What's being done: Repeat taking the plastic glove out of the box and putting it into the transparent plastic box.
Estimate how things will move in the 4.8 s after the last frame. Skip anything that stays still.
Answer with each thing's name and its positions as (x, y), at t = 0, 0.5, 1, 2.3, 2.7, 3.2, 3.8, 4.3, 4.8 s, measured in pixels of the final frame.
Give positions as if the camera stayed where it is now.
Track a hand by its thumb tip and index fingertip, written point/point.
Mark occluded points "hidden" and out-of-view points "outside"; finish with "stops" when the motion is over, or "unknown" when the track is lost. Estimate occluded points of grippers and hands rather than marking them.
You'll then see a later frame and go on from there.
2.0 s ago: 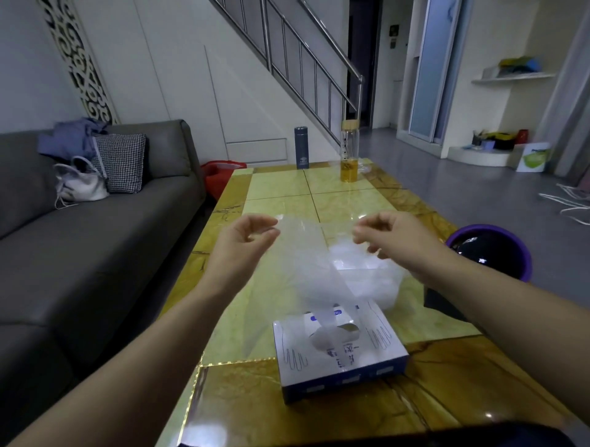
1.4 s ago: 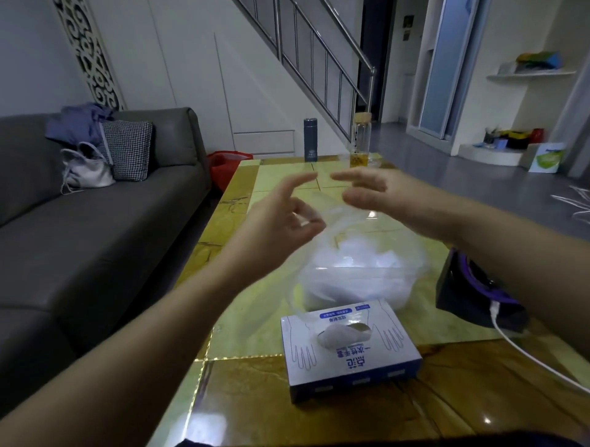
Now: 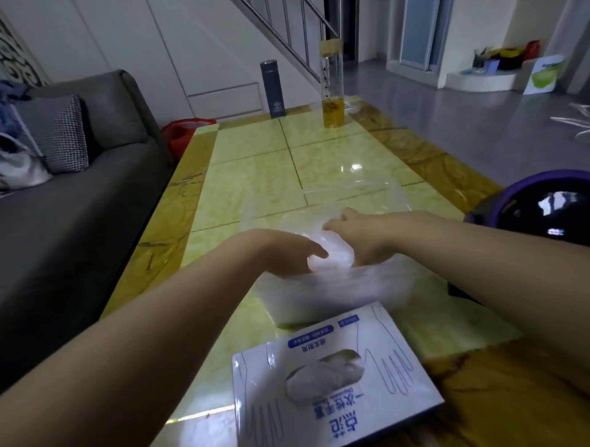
white and blue cardboard glove box: (332, 385) (332, 385) (337, 407) (334, 433) (334, 433) (334, 433) (334, 433) (324, 407) (293, 374)
clear plastic glove: hidden hidden hidden (324, 360) (321, 346) (310, 373) (301, 369) (253, 322) (141, 294)
left hand: (317, 274)/(326, 251) (312, 265)/(319, 240) (320, 370)/(311, 367) (295, 350)/(306, 368) (307, 370)/(302, 357) (280, 344)/(308, 350) (294, 290)/(304, 299) (154, 229)/(168, 231) (36, 147)/(65, 154)
right hand: (350, 269)/(321, 223) (348, 276)/(325, 230) (342, 391)/(327, 344) (336, 289)/(323, 306) (330, 315)/(327, 328) (294, 338)/(314, 334) (299, 364)/(285, 312) (316, 382)/(350, 399) (102, 144)/(189, 239)

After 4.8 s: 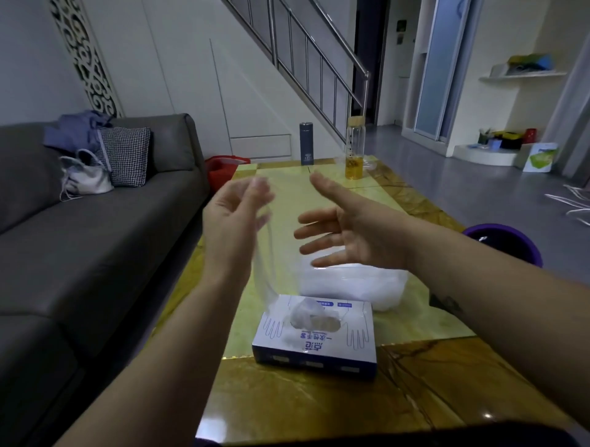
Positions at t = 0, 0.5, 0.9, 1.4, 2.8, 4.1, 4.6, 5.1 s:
clear plastic glove: (281, 240) (327, 256) (326, 240) (351, 249) hidden hidden hidden hidden
clear plastic glove: hidden hidden hidden (313, 321) (313, 321) (307, 254) (328, 273) (336, 204)
left hand: (261, 179)/(270, 182) (277, 200)/(265, 186) (305, 221)/(305, 206) (342, 230)/(350, 210) (316, 256)/(325, 254) (299, 233)/(309, 241) (304, 226)/(303, 235) (307, 181)/(303, 189)
right hand: (307, 183)/(295, 224) (336, 197)/(327, 215) (352, 212)/(360, 193) (367, 254)/(366, 230) (326, 259)/(326, 259) (310, 234)/(318, 226) (332, 234)/(335, 238) (353, 157)/(334, 173)

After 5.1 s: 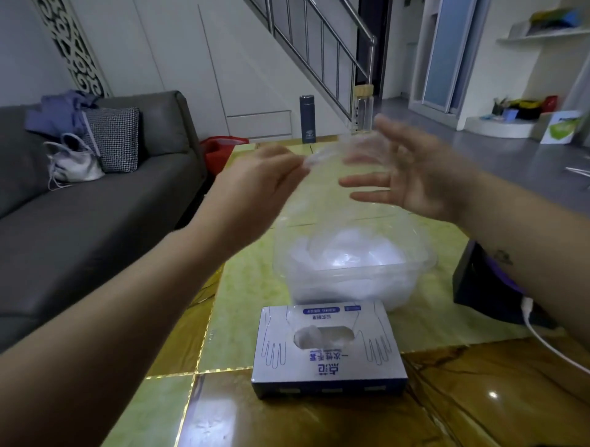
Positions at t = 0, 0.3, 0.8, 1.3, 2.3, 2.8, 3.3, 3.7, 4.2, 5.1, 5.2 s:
clear plastic glove: (346, 189) (339, 240) (352, 255) (344, 266) hidden hidden hidden hidden hidden hidden hidden
clear plastic glove: hidden hidden hidden hidden hidden (308, 297) (302, 266) (308, 256) (285, 199) (355, 244) (348, 231)
left hand: (309, 160)/(305, 170) (332, 252)/(338, 240) (333, 264)/(331, 255) (334, 271)/(326, 264) (314, 328)/(317, 332) (267, 247)/(268, 256) (261, 238)/(269, 244) (264, 237)/(261, 233) (236, 162)/(238, 146) (309, 286)/(323, 262) (304, 282)/(321, 259)
right hand: (370, 126)/(344, 149) (362, 221)/(357, 210) (377, 246)/(371, 241) (356, 293)/(341, 245) (336, 362)/(333, 325) (340, 365)/(334, 329) (345, 258)/(347, 248) (338, 204)/(326, 203) (331, 173)/(314, 171) (355, 233)/(339, 210) (357, 206)/(339, 177)

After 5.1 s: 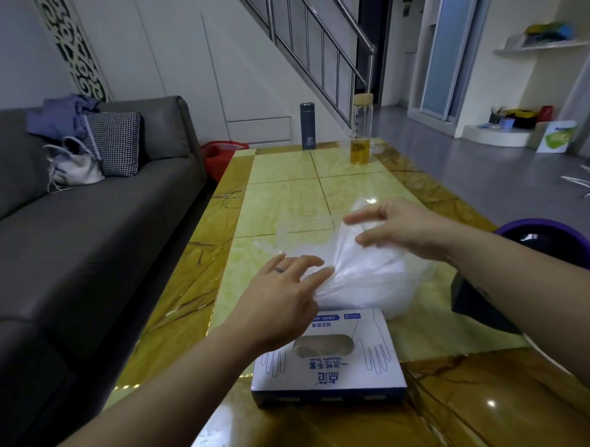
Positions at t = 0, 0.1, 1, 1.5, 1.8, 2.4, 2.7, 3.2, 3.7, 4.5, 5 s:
clear plastic glove: (355, 253) (349, 240) (364, 254) (346, 268) (347, 265) hidden hidden hidden hidden hidden hidden
clear plastic glove: hidden hidden hidden hidden hidden hidden hidden hidden (312, 354) (311, 350) (317, 320)
left hand: (310, 294)/(323, 271) (305, 291)/(322, 268) (337, 277)/(339, 264) (331, 286)/(323, 282) (334, 270)/(334, 258) (324, 373)/(316, 352) (323, 372)/(312, 364) (328, 374)/(318, 329) (329, 377)/(311, 304) (329, 375)/(300, 295) (330, 378)/(300, 294)
right hand: (355, 242)/(339, 219) (357, 216)/(340, 187) (382, 241)/(379, 219) (361, 303)/(345, 251) (357, 288)/(348, 251) (336, 352)/(336, 356) (323, 347)/(322, 336) (326, 343)/(320, 344) (313, 341)/(310, 338) (308, 347)/(308, 331) (315, 279)/(317, 282)

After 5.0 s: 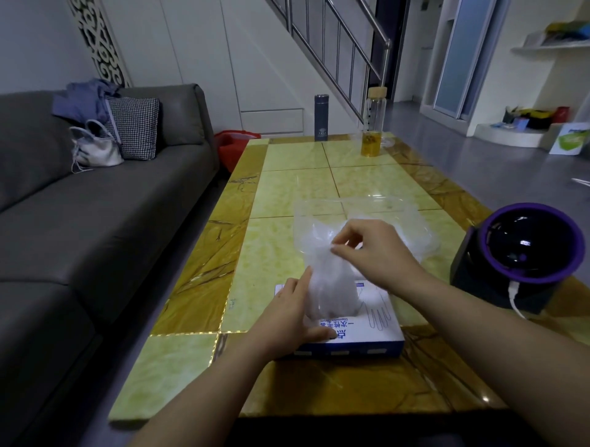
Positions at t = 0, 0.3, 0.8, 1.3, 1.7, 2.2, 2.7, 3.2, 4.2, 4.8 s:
clear plastic glove: (330, 278) (333, 263) (344, 250) (365, 231) (352, 209) (331, 194) (324, 141) (357, 227) (357, 246) hidden
left hand: (337, 331)/(314, 262) (338, 326)/(314, 276) (336, 252)/(308, 238) (308, 216)/(279, 192) (359, 197)/(355, 192) (298, 171)/(306, 174) (262, 137)/(268, 135) (340, 226)/(347, 211) (345, 253)/(332, 251) (351, 222)/(357, 218)
right hand: (329, 244)/(331, 245) (342, 208)/(343, 208) (382, 201)/(379, 205) (416, 182)/(414, 182) (384, 164)/(385, 163) (382, 193)/(376, 217) (367, 148)/(365, 119) (373, 235)/(360, 201) (373, 272)/(362, 241) (364, 222)/(364, 222)

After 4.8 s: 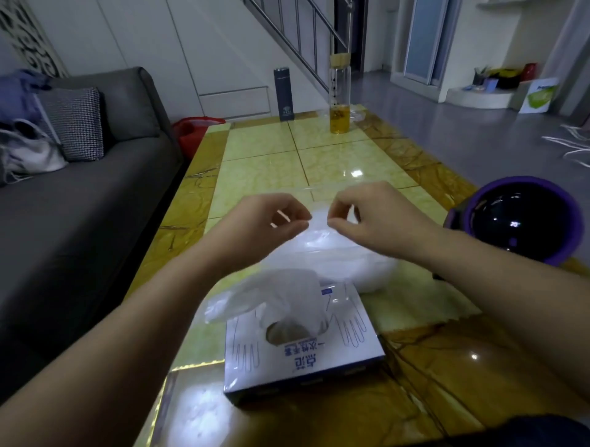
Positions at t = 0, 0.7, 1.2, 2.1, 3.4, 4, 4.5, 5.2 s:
white and blue cardboard glove box: (301, 341) (301, 341) (301, 341) (301, 341) (311, 346) (325, 341) stops
clear plastic glove: (278, 300) (292, 306) (314, 296) (323, 309) (326, 253) (263, 261) (246, 255) (308, 197)
clear plastic glove: hidden hidden hidden hidden (263, 306) (304, 338) stops
left hand: (308, 223)/(315, 218) (300, 302)/(295, 275) (278, 309)/(282, 298) (294, 284)/(304, 281) (330, 326)/(333, 325) (318, 279)/(321, 248) (237, 243)/(245, 220) (153, 201)/(136, 182)
right hand: (326, 221)/(326, 220) (302, 305)/(309, 306) (334, 258)/(335, 266) (338, 292)/(341, 298) (381, 233)/(360, 260) (314, 299)/(299, 287) (324, 269)/(345, 227) (345, 209)/(329, 162)

